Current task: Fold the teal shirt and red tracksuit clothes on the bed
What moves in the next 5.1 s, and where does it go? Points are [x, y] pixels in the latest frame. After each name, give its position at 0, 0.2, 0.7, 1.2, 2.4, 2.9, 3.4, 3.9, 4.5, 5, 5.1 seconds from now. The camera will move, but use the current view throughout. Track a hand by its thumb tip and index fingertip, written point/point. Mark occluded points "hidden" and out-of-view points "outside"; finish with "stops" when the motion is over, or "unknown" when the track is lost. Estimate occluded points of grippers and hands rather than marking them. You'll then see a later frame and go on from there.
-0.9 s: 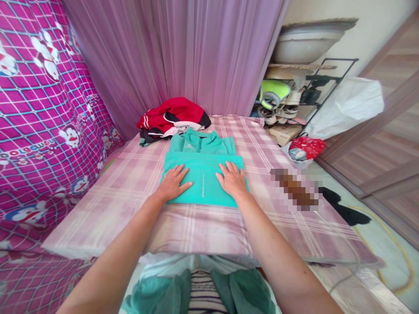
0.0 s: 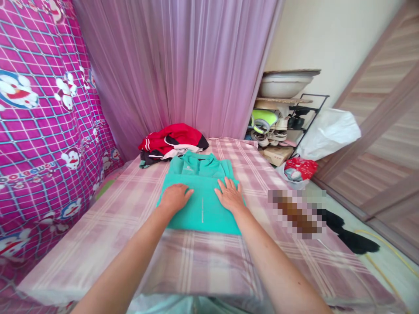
left hand: [194, 193]/[190, 189] [194, 187]/[191, 178] [183, 188]/[179, 179] [186, 184]/[182, 179] [182, 161]/[179, 162] [184, 159]/[180, 162] [187, 155]/[189, 158] [186, 164]/[189, 161] [177, 159]/[177, 159] [190, 167]/[191, 164] [190, 169]/[191, 164]

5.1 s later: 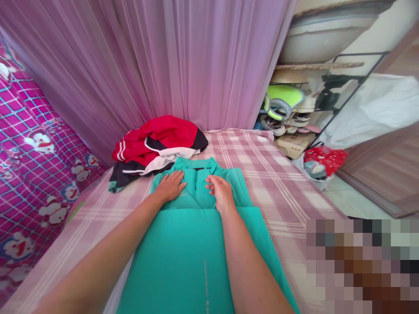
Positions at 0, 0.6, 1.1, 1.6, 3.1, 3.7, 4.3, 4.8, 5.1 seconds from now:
teal shirt: [197, 228] [197, 229] [200, 233] [200, 235] [200, 229] [203, 230] [201, 234] [200, 234] [197, 237]
left hand: [185, 185]/[185, 175] [195, 184]/[194, 174] [202, 199]/[200, 191] [205, 201]/[202, 192] [205, 201]/[201, 190] [205, 200]/[201, 190] [205, 200]/[201, 190] [204, 197]/[201, 191] [210, 216]/[205, 203]
right hand: [210, 176]/[207, 177] [210, 175]/[208, 177] [210, 176]/[209, 178] [208, 177]/[207, 179] [219, 167]/[221, 166] [233, 172]/[229, 177] [217, 172]/[215, 175] [219, 178]/[218, 181] [220, 179]/[217, 182]

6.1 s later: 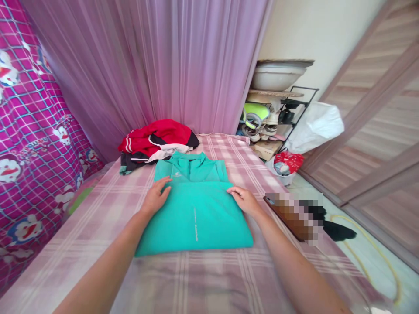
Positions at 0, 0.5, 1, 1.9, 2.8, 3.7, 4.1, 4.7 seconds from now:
teal shirt: [194, 202] [194, 204] [194, 206] [194, 214] [192, 197] [195, 200] [192, 201] [191, 200]
left hand: [169, 188]/[172, 182] [149, 236]/[154, 226] [146, 255]/[151, 229] [124, 232]/[132, 227] [164, 177]/[156, 173] [185, 181]/[184, 175] [174, 185]/[172, 177] [171, 185]/[167, 177]
right hand: [232, 193]/[226, 194] [241, 224]/[236, 219] [247, 244]/[239, 223] [265, 222]/[255, 214] [221, 175]/[223, 174] [207, 177]/[210, 173] [208, 179]/[210, 174] [204, 180]/[206, 174]

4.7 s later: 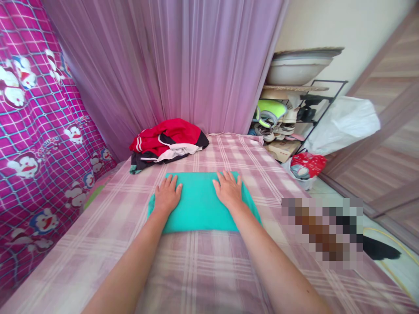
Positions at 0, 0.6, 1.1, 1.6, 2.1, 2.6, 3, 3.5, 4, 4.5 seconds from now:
left hand: [180, 185]/[176, 177] [176, 187]/[172, 178] [162, 198]/[158, 195] [162, 196]/[155, 187] [182, 194]/[176, 183] [181, 194]/[175, 182] [183, 193]/[177, 184] [192, 205]/[187, 193] [192, 207]/[188, 195] [214, 172]/[212, 164]
right hand: [213, 181]/[215, 174] [233, 197]/[233, 189] [235, 196]/[234, 189] [235, 197]/[235, 189] [234, 197]/[234, 190] [210, 206]/[211, 193] [237, 204]/[234, 194] [236, 204]/[234, 195] [207, 174]/[209, 167] [208, 183]/[208, 176]

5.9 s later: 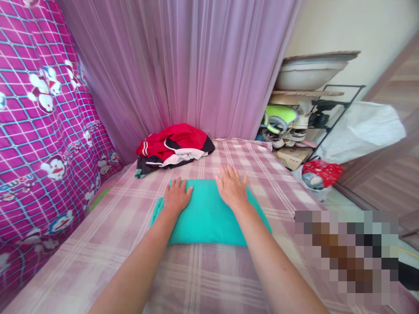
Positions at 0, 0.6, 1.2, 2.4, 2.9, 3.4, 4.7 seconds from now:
teal shirt: [206, 212] [212, 213] [206, 211] [205, 206] [204, 207] [204, 204] [243, 153]
left hand: [191, 188]/[185, 181] [190, 188]/[185, 180] [191, 188]/[185, 180] [191, 209]/[190, 196] [162, 209]/[157, 200] [164, 205]/[160, 197] [200, 171]/[202, 168]
right hand: [215, 180]/[218, 171] [196, 198]/[198, 189] [227, 194]/[229, 183] [227, 209]/[228, 199] [258, 215]/[257, 217] unknown

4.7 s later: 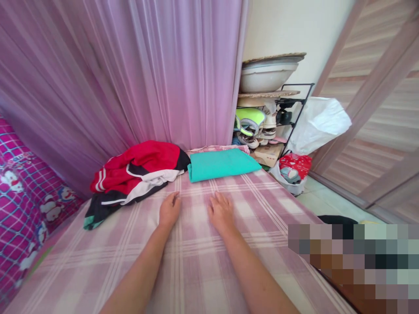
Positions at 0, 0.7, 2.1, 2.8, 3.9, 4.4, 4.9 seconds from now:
red, black and white tracksuit jacket: [145, 167] [147, 165] [143, 224] [141, 229] [148, 245] [188, 237] [181, 220]
left hand: [177, 198]/[179, 193] [147, 178]/[146, 177] [184, 313]/outside [150, 301]/[159, 284] [130, 282]/[123, 256] [104, 259]/[111, 252] [19, 219]/[18, 223]
right hand: [210, 204]/[210, 196] [211, 205]/[206, 204] [207, 266]/[196, 250] [199, 282]/[190, 276] [262, 294]/[245, 272] [309, 231]/[295, 211] unknown

